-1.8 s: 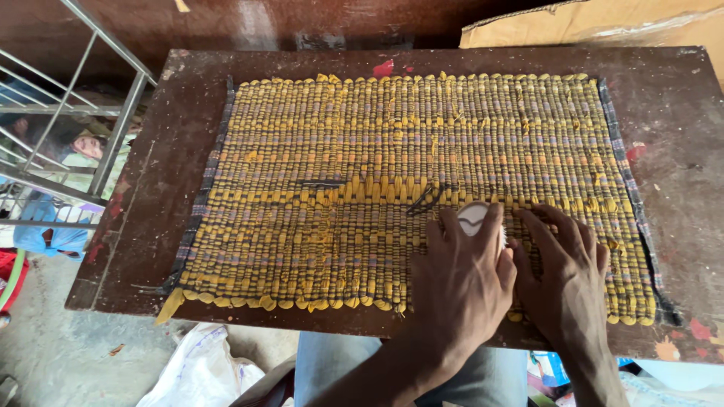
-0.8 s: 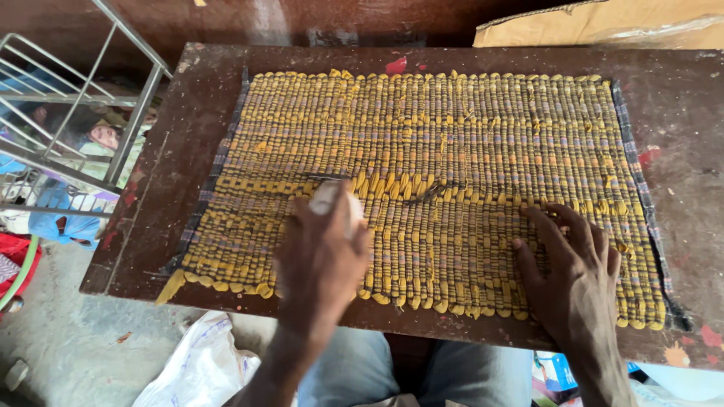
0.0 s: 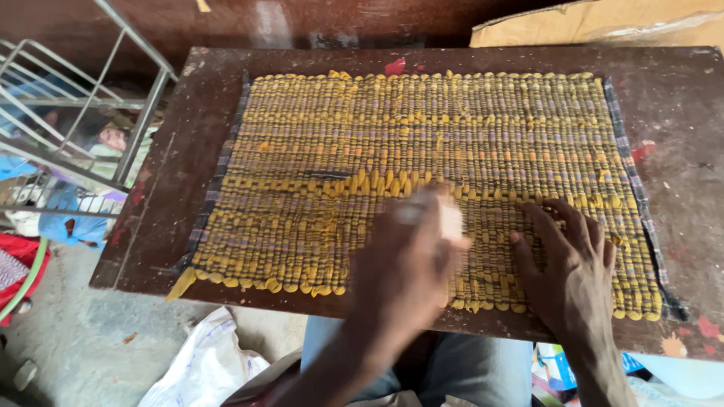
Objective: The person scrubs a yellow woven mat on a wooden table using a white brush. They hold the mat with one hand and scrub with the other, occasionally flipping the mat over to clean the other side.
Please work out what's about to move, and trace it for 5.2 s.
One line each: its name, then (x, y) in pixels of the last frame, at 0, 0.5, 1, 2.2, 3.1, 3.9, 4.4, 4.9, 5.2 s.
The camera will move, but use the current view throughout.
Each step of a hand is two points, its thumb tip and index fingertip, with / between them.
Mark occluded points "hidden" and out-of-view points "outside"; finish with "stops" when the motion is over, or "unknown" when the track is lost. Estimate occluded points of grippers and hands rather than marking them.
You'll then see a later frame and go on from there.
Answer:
white oval scrub brush: (430, 220) (366, 208) (318, 196) (472, 247) (375, 215) (265, 158) (243, 153) (367, 144) (229, 128)
left hand: (459, 238)/(440, 184) (389, 235)/(370, 182) (333, 212)/(310, 169) (494, 269)/(473, 217) (392, 227)/(368, 189) (291, 169)/(267, 136) (258, 161)/(232, 133) (380, 154)/(364, 127) (257, 135)/(235, 125)

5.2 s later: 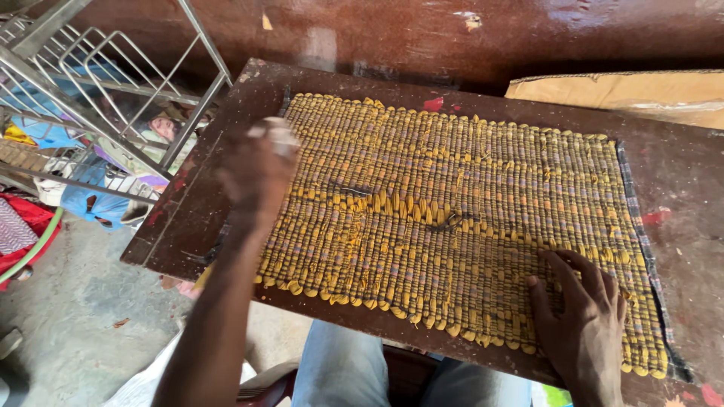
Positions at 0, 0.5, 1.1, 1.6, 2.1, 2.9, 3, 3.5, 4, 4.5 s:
white oval scrub brush: (275, 140) (377, 147) (323, 108) (299, 108) (451, 244) (514, 262) (592, 271) (649, 276) (488, 305) (702, 343)
left hand: (299, 150)/(280, 138) (383, 142)/(379, 128) (335, 104)/(323, 86) (319, 122)/(306, 94) (447, 280)/(465, 209) (335, 233)/(323, 190) (337, 233)/(324, 186) (335, 216)/(322, 172) (402, 276)/(387, 216) (400, 275)/(388, 214)
right hand: (532, 281)/(547, 253) (537, 282)/(551, 254) (537, 281)/(551, 253) (535, 282)/(550, 254) (508, 303)/(540, 243) (511, 291)/(534, 246) (564, 305)/(599, 263) (606, 298)/(667, 270) (469, 340)/(511, 286) (648, 361)/(711, 339)

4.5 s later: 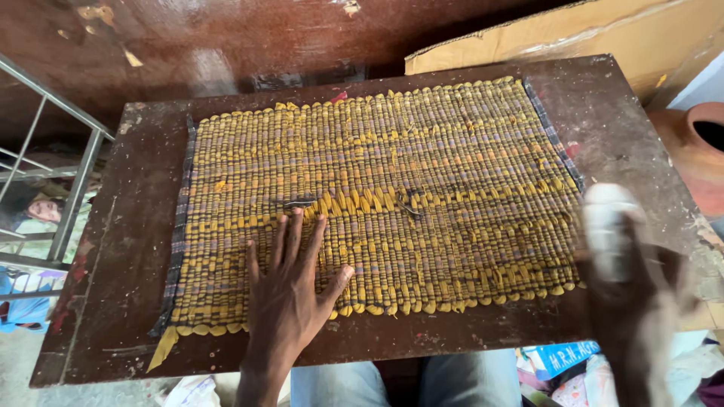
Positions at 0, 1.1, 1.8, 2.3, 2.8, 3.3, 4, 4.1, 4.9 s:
white oval scrub brush: (612, 233) (547, 233) (448, 258) (594, 268) (451, 305) (705, 273) (590, 293) (688, 294) (639, 288)
right hand: (580, 264)/(617, 227) (511, 268)/(565, 210) (440, 281)/(452, 234) (574, 290)/(578, 244) (459, 329)/(464, 272) (659, 292)/(702, 259) (591, 334)/(601, 280) (657, 315)/(686, 269) (635, 322)/(646, 278)

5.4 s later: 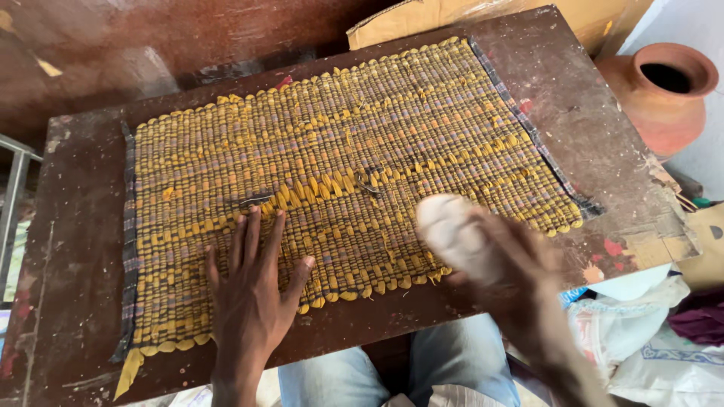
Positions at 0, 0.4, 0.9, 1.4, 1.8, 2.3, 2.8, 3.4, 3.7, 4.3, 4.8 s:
white oval scrub brush: (458, 237) (431, 218) (503, 138) (566, 98) (427, 83) (403, 71) (523, 7) (452, 50) (477, 12) (495, 27) (458, 45)
left hand: (308, 261)/(276, 214) (308, 261)/(275, 215) (314, 265)/(276, 215) (311, 265)/(277, 216) (352, 173)/(325, 127) (362, 139)/(339, 93) (361, 135)/(340, 85) (351, 129)/(335, 94) (355, 132)/(335, 95) (360, 146)/(339, 91) (359, 146)/(338, 95)
right hand: (455, 283)/(465, 228) (432, 253)/(431, 198) (499, 164)/(518, 116) (532, 114)/(566, 81) (421, 102)/(430, 62) (401, 96)/(401, 55) (494, 36)/outside (452, 82)/(458, 40) (472, 51)/outside (479, 58)/(489, 19) (458, 78)/(451, 50)

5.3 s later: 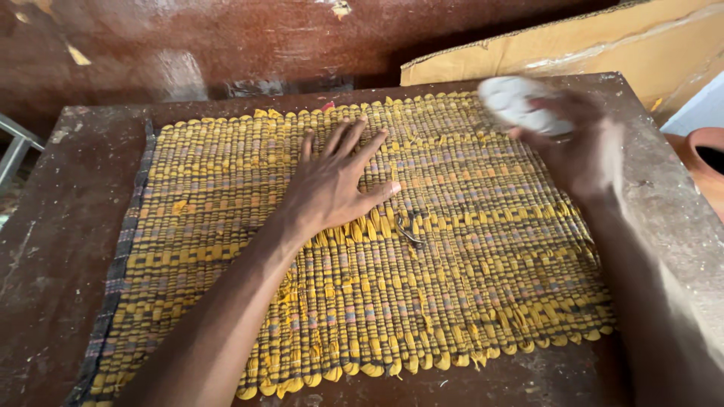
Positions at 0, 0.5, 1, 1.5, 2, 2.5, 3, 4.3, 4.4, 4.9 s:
white oval scrub brush: (525, 106) (464, 167) (473, 141) (431, 174) (525, 107) (549, 108) (458, 148) (450, 146) (486, 117) (444, 155)
left hand: (395, 191)/(380, 132) (394, 193)/(376, 136) (394, 192)/(378, 135) (392, 193)/(376, 135) (391, 192)/(378, 133) (389, 187)/(376, 132) (389, 189)/(375, 134) (389, 186)/(377, 133) (389, 186)/(377, 132) (383, 176)/(376, 132)
right hand: (516, 137)/(528, 104) (466, 206)/(452, 137) (480, 167)/(482, 127) (443, 202)/(429, 160) (517, 129)/(535, 84) (528, 131)/(560, 95) (463, 170)/(460, 137) (459, 168)/(457, 130) (485, 144)/(499, 107) (456, 173)/(444, 135)

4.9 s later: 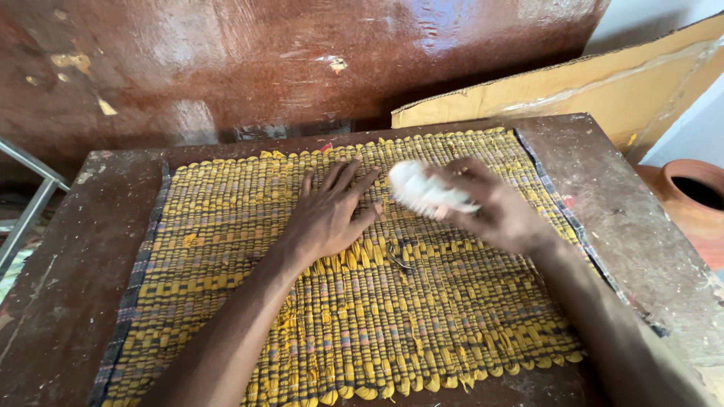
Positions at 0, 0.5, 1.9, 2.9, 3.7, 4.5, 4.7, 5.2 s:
white oval scrub brush: (431, 190) (494, 147) (394, 220) (386, 196) (343, 180) (264, 167) (223, 159) (320, 188)
left hand: (378, 209)/(372, 170) (372, 203)/(371, 170) (403, 222)/(397, 173) (383, 234)/(394, 188) (342, 214)/(347, 168) (275, 198)/(258, 156) (247, 186)/(212, 139) (313, 222)/(314, 175)
right hand: (443, 206)/(431, 173) (483, 168)/(495, 136) (435, 226)/(427, 192) (438, 220)/(427, 196) stops

